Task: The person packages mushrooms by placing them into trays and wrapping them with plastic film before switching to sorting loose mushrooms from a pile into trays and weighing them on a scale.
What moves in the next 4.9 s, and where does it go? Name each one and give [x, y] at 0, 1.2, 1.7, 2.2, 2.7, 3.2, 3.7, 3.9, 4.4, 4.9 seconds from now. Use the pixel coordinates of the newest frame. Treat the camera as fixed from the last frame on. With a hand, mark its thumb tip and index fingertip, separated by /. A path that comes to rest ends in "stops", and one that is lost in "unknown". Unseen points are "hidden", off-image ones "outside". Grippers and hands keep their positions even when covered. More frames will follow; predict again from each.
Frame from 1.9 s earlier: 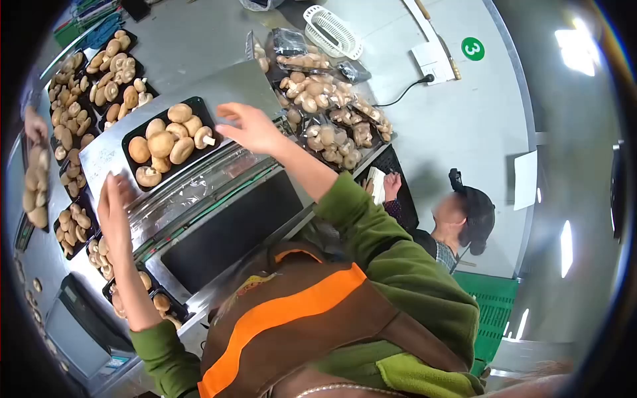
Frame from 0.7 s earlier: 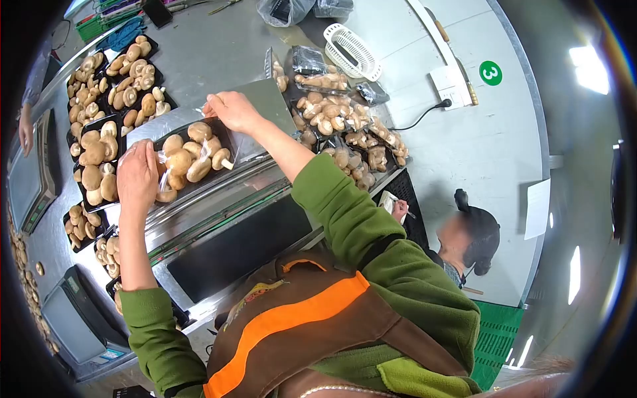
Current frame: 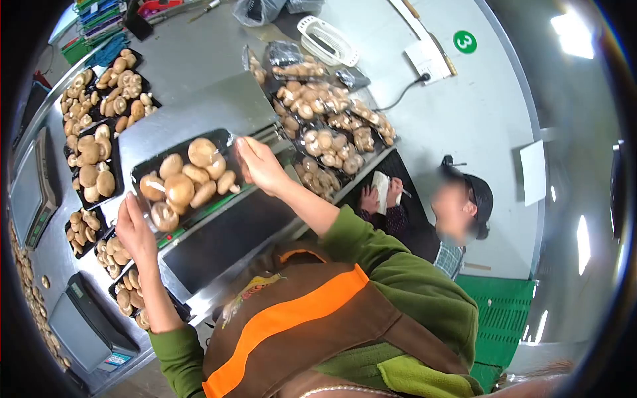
black tray of mushrooms: [187, 181] [251, 246] [246, 299] [356, 100] [362, 113] [362, 113] [362, 113] hidden hidden hidden
black tray of mushrooms: [96, 165] [96, 165] [96, 165] [96, 165] [95, 169] [173, 146] [173, 146] [173, 146] [173, 151] [214, 222]
clear plastic wrapping film: [187, 181] hidden hidden hidden hidden [197, 187] [187, 196] [140, 107] [166, 144] [215, 223]
left hand: [130, 196]/[140, 201] [226, 230]/[227, 230] [277, 282]/[286, 281] [236, 228]/[237, 216] [112, 169]/[69, 168] [157, 194]/[114, 152] [128, 226]/[134, 244] [72, 151]/[81, 132] [136, 156]/[135, 155] [156, 237]/[169, 247]
right hand: [241, 140]/[236, 156] [280, 237]/[277, 242] [360, 272]/[342, 246] [391, 120]/[372, 114] [75, 169]/[79, 155] [213, 121]/[225, 98] [251, 150]/[266, 160] [225, 39]/[206, 52] [201, 100]/[209, 116] [268, 179]/[263, 198]

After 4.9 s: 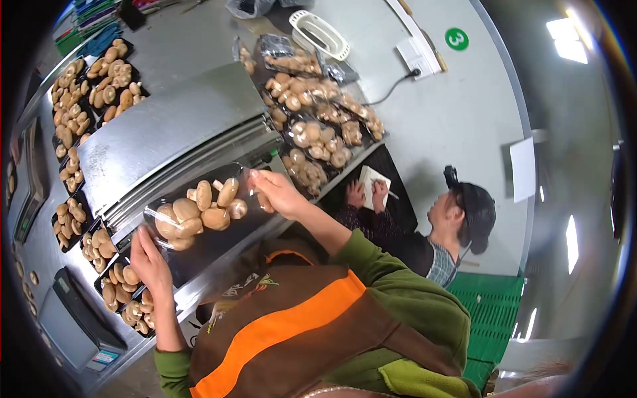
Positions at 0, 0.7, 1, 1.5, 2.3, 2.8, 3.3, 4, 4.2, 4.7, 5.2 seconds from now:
black tray of mushrooms: [199, 211] [237, 237] [233, 234] [241, 279] [359, 84] stops
black tray of mushrooms: hidden hidden hidden [205, 165] [73, 151] [118, 135] [160, 133] [160, 133] [158, 131] [171, 148] [173, 148]
clear plastic wrapping film: [199, 211] hidden hidden hidden [147, 178] [147, 178] [177, 175] [87, 112] [130, 117] [152, 141] [161, 145]
left hand: [139, 226]/[153, 237] [190, 236]/[186, 249] [203, 215]/[203, 216] [284, 251]/[280, 247] [120, 186]/[69, 189] [137, 158]/[95, 127] [110, 210]/[102, 218] [47, 154]/[65, 124] [105, 123]/[110, 121] [148, 167]/[125, 141] [113, 162]/[119, 171]
right hand: [254, 168]/[249, 187] [296, 213]/[296, 221] [269, 225]/[257, 226] [332, 279]/[319, 251] [153, 82]/[158, 70] [107, 110]/[117, 103] [241, 123]/[250, 125] [229, 21]/[212, 30] [180, 53]/[168, 67] [201, 96]/[202, 112] [222, 100]/[220, 113]

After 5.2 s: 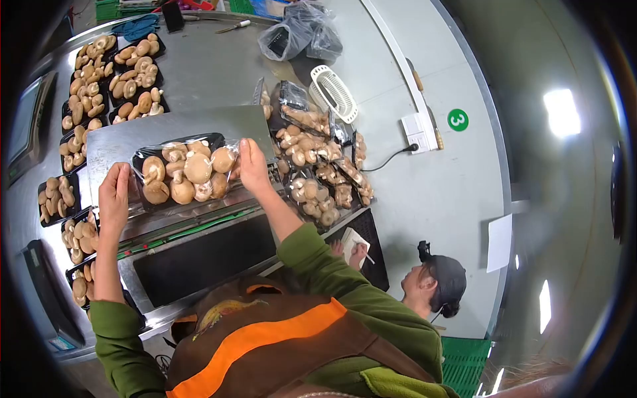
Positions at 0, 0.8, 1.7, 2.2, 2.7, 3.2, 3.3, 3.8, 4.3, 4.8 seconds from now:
black tray of mushrooms: [185, 173] [218, 269] [226, 277] [227, 282] [231, 281] [225, 281] [229, 281] [237, 278] [234, 276] [277, 330]
left hand: [126, 167]/[129, 178] [168, 256]/[170, 273] [183, 258]/[175, 264] [184, 260]/[177, 265] [184, 261]/[177, 266] [182, 260]/[175, 266] [182, 260]/[175, 267] [184, 255]/[176, 263] [194, 239]/[195, 241] [240, 326]/[289, 296]
right hand: [242, 142]/[237, 154] [271, 244]/[266, 256] [269, 269]/[267, 273] [275, 271]/[267, 277] [274, 280]/[271, 281] [257, 277]/[259, 277] [266, 275]/[269, 275] [280, 265]/[280, 272] [262, 270]/[253, 268] [248, 318]/[248, 323]

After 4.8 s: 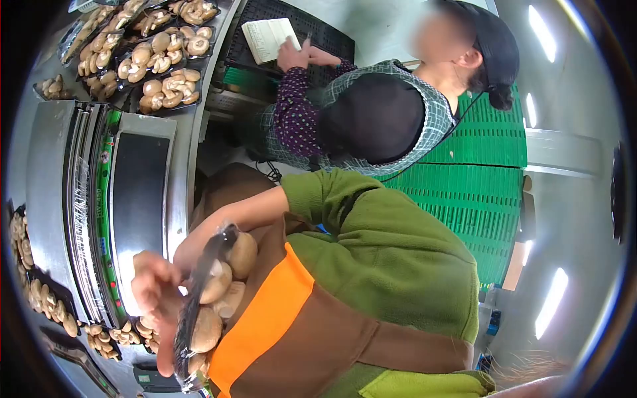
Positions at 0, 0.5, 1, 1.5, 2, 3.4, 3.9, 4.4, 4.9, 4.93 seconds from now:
black tray of mushrooms: [214, 298] [181, 259] [149, 27] [148, 8] stops
black tray of mushrooms: [52, 304] [52, 304] [52, 304] [46, 313] [48, 246] [44, 237] [46, 239] [48, 236] [95, 276] [104, 277]
clear plastic wrapping film: hidden hidden hidden [85, 256] [85, 256] [35, 243] [44, 244] [46, 240] hidden hidden
left hand: [168, 367]/[149, 311] [151, 280]/[151, 238] [125, 241]/[127, 228] unknown
right hand: [193, 292]/[203, 286] [210, 239]/[169, 207] [174, 21]/[170, 24] unknown

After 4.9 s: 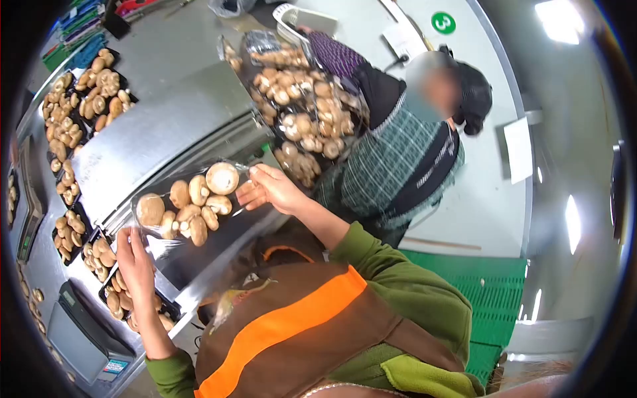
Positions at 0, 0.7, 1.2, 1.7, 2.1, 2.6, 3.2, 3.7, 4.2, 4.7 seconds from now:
black tray of mushrooms: [189, 203] [239, 232] [255, 215] [314, 191] [270, 206] [281, 72] stops
black tray of mushrooms: hidden hidden hidden hidden [113, 130] [113, 130] [133, 112] [167, 124] stops
clear plastic wrapping film: hidden hidden hidden hidden hidden hidden [186, 151] [186, 151] [183, 144] [158, 108]
left hand: [132, 228]/[140, 234] [182, 240]/[180, 247] [210, 198]/[211, 197] [281, 192]/[291, 162] [275, 202]/[270, 212] [193, 158]/[182, 151] [153, 134]/[127, 93] [121, 187]/[102, 182] [104, 183]/[109, 210] [138, 120]/[128, 111]
right hand: [255, 162]/[248, 174] [291, 204]/[294, 210] [275, 199]/[271, 200] [271, 182]/[264, 188] [311, 186]/[297, 176] [279, 67]/[283, 65] [129, 114]/[131, 98] [232, 96]/[229, 93] [243, 99]/[258, 106] [184, 72]/[182, 84]

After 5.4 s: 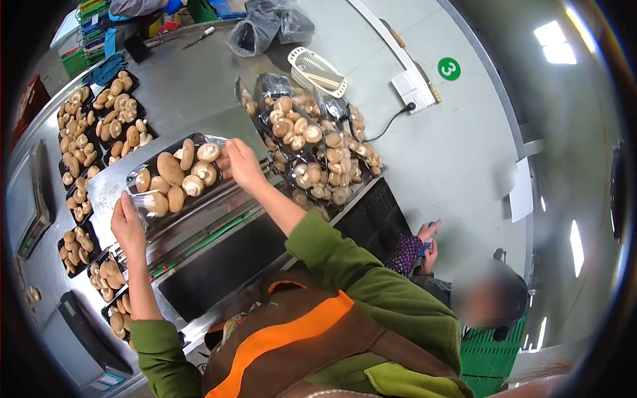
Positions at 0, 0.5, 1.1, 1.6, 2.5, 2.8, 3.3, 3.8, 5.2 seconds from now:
black tray of mushrooms: [177, 177] [221, 260] [246, 267] [289, 347] [363, 119] [330, 137] hidden hidden hidden
black tray of mushrooms: [81, 196] [81, 196] [81, 196] [81, 196] [81, 196] [81, 196] [84, 195] [77, 192] [162, 189]
clear plastic wrapping film: [177, 177] hidden hidden hidden hidden [135, 253] [135, 253] [135, 253] [184, 235]
left hand: [125, 194]/[133, 209] [174, 274]/[179, 288] [207, 255]/[203, 259] [294, 348]/[308, 325] [241, 271]/[241, 260] [73, 249]/[76, 242] [66, 212]/[67, 207] [62, 207]/[61, 203] [133, 262]/[126, 269]
right hand: [227, 143]/[221, 153] [269, 237]/[266, 247] [281, 252]/[276, 254] [282, 345]/[273, 344] [381, 121]/[379, 123] [218, 92]/[216, 92] [103, 172]/[107, 177] [94, 175]/[96, 181] [236, 202]/[247, 201]

